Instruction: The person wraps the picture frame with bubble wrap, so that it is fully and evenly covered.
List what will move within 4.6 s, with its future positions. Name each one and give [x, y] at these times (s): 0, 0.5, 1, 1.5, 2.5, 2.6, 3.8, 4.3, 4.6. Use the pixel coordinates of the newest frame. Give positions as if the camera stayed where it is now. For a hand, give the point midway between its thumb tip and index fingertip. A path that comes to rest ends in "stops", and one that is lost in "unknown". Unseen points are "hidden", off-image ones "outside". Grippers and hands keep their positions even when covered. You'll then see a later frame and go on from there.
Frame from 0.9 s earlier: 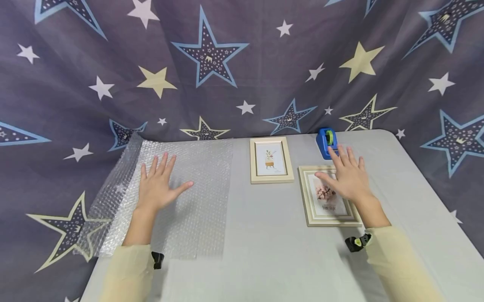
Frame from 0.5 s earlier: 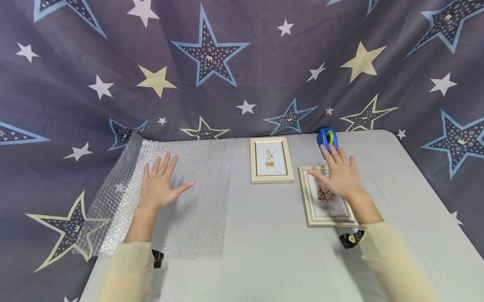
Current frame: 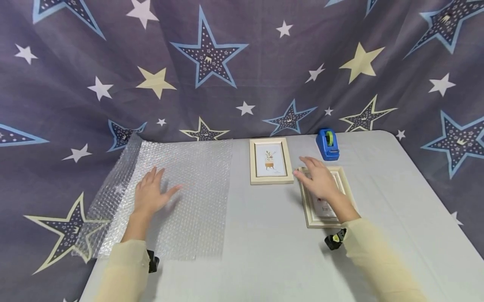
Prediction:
clear bubble wrap sheet: [175, 198] [175, 198] [175, 198] [173, 199] [177, 190] [178, 187] [198, 177] stops
left hand: [166, 177] [145, 186] [129, 191] [126, 191] [120, 184] [119, 178] [154, 154] [158, 154] [158, 153]
right hand: [292, 163] [268, 170] [244, 172] [228, 178] [225, 186] [226, 187] [238, 191] stops

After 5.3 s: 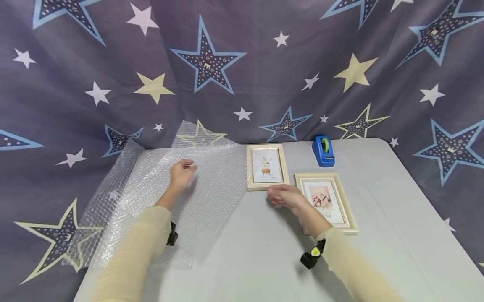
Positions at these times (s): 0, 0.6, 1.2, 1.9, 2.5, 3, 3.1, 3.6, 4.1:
cream picture frame with pink flower print: [324, 203] [324, 203] [324, 203] [326, 199] [320, 189] [305, 183] [303, 184] [290, 186] [283, 185]
left hand: [190, 164] [260, 174] [293, 195] [298, 192] [292, 179] [277, 175] [274, 175] [262, 177] [255, 178]
right hand: [265, 190] [320, 180] [338, 186] [342, 194] [334, 185] [323, 180] [320, 180] [308, 181] [300, 182]

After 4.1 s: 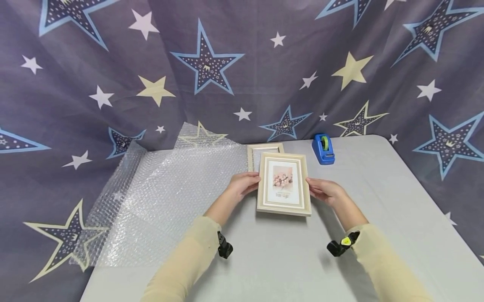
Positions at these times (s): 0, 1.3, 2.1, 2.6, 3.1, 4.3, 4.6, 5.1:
cream picture frame with pink flower print: [284, 183] [249, 183] [224, 186] [206, 184] [199, 182] stops
left hand: [256, 176] [221, 180] [196, 183] [178, 184] [173, 182] [176, 183] stops
right hand: [300, 179] [267, 181] [243, 182] [225, 182] [215, 183] stops

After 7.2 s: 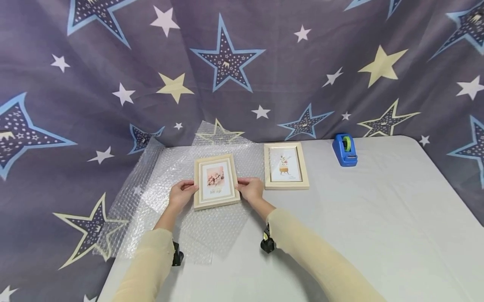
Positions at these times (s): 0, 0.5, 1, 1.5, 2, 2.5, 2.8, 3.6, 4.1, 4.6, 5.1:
left hand: [193, 184] [192, 184] [192, 184] [193, 186] [190, 199] [189, 224] [190, 228] [193, 207] [195, 204] [195, 198] [194, 200]
right hand: [231, 183] [232, 183] [233, 185] [235, 186] [240, 195] [241, 216] [240, 221] [238, 199] [241, 197] [242, 191] [241, 192]

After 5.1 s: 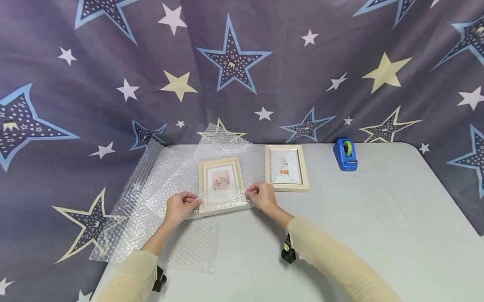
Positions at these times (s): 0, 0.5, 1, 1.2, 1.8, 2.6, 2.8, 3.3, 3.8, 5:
left hand: [194, 199] [195, 199] [195, 199] [195, 199] [195, 159] [198, 145] [200, 146] [210, 142] [220, 139] [221, 188]
right hand: [242, 192] [230, 194] stops

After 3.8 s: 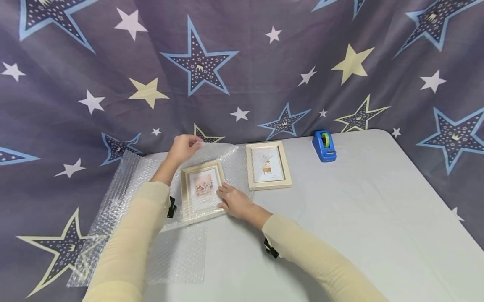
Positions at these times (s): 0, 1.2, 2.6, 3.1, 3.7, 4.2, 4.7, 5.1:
left hand: [198, 143] [203, 193] [206, 200] [206, 199] [206, 199] [205, 199] [207, 202] [209, 201]
right hand: [213, 198] [213, 197] [218, 194] [249, 167] [254, 166] [243, 162] [249, 167] [256, 160]

